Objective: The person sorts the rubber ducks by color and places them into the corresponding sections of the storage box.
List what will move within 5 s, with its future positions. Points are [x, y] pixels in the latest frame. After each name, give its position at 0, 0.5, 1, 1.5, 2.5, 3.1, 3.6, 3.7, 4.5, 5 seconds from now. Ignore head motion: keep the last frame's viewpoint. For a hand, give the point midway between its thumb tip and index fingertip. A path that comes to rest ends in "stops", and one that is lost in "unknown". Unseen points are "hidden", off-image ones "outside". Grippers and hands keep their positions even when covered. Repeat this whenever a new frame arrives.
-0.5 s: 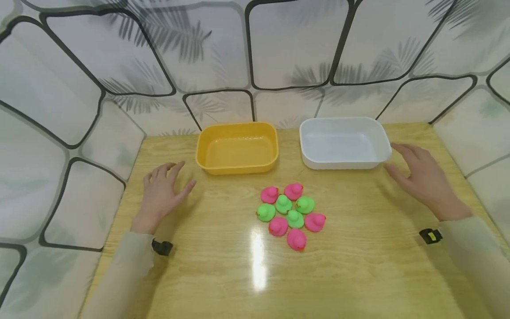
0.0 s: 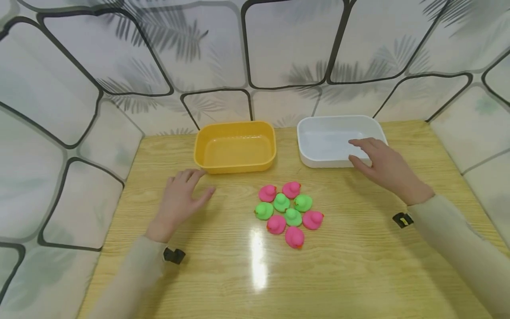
pink rubber duck: [295, 237] [295, 237] [295, 237] [295, 237] [296, 238] [293, 235] [267, 199] [261, 194] [231, 162] [222, 152]
left hand: [211, 181] [236, 191] [262, 207] [286, 226] [299, 241] [295, 235] [268, 200] [262, 195] [233, 162] [224, 151]
right hand: [349, 151] [325, 145] [304, 141] [287, 142] [272, 145] stops

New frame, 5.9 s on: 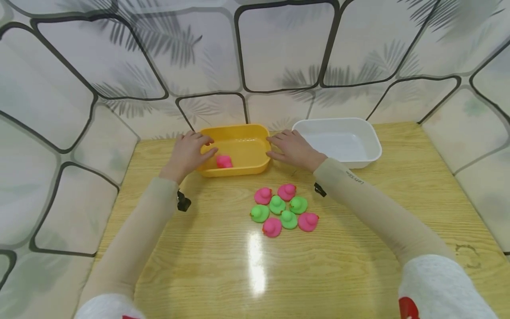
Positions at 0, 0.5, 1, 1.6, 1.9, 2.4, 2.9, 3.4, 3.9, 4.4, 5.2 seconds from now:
pink rubber duck: [272, 228] [272, 228] [272, 228] [272, 228] [272, 228] [272, 228] [273, 228] [273, 228] [272, 230] [267, 226] [241, 188]
left hand: [215, 148] [220, 160] [237, 179] [258, 208] [268, 220] [275, 229] [277, 231] [276, 230] [273, 231] [268, 227] [241, 188]

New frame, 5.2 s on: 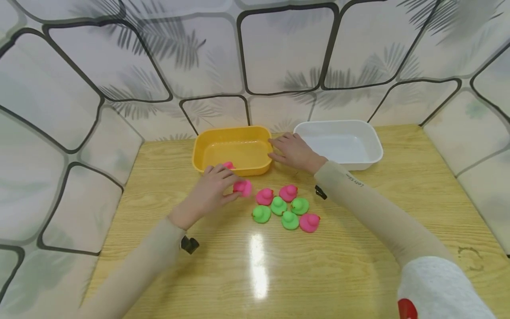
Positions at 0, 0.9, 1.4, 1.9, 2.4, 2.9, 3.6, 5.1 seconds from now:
pink rubber duck: [243, 188] [217, 155] [217, 155] [212, 166] stops
left hand: [243, 188] [218, 155] [215, 146] [222, 156] [237, 171] [254, 187] [267, 195] [264, 194]

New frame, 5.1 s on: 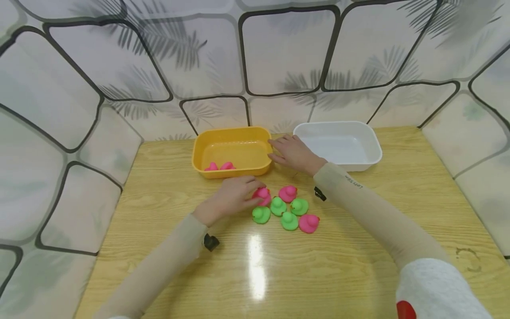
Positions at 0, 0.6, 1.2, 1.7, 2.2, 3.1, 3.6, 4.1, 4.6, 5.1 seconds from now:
pink rubber duck: [262, 196] [256, 187] [244, 169] [235, 157] [229, 146] [233, 153] stops
left hand: [264, 195] [256, 186] [244, 167] [236, 155] [231, 145] [230, 153] [237, 165] [252, 179] [278, 204] [296, 220]

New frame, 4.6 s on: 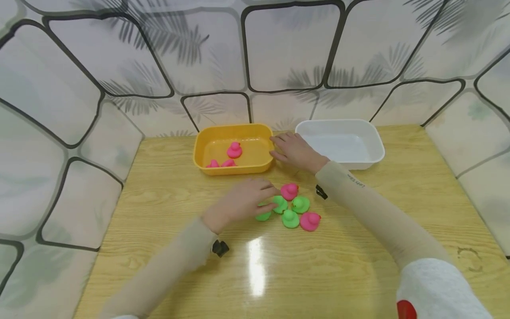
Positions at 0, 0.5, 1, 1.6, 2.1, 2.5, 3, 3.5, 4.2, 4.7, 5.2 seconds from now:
pink rubber duck: [310, 222] [310, 222] [310, 222] [313, 220] [315, 223] [310, 225] [291, 214] [271, 193] [237, 163] [214, 149] [213, 152]
left hand: [279, 201] [297, 218] [311, 220] [317, 220] [319, 220] [314, 222] [296, 212] [275, 191] [240, 160] [217, 147] [214, 145]

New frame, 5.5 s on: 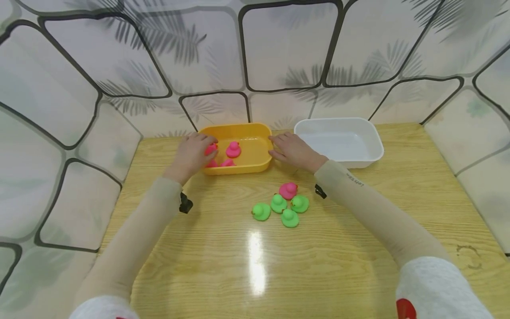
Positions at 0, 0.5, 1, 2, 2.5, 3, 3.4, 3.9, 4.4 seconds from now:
pink rubber duck: [288, 191] [288, 191] [288, 191] [290, 191] [291, 189] [289, 187] [275, 179] [251, 156] [240, 145]
left hand: [218, 148] [230, 157] [249, 172] [292, 191] [295, 190] [292, 184] [279, 177] [254, 153] [243, 143]

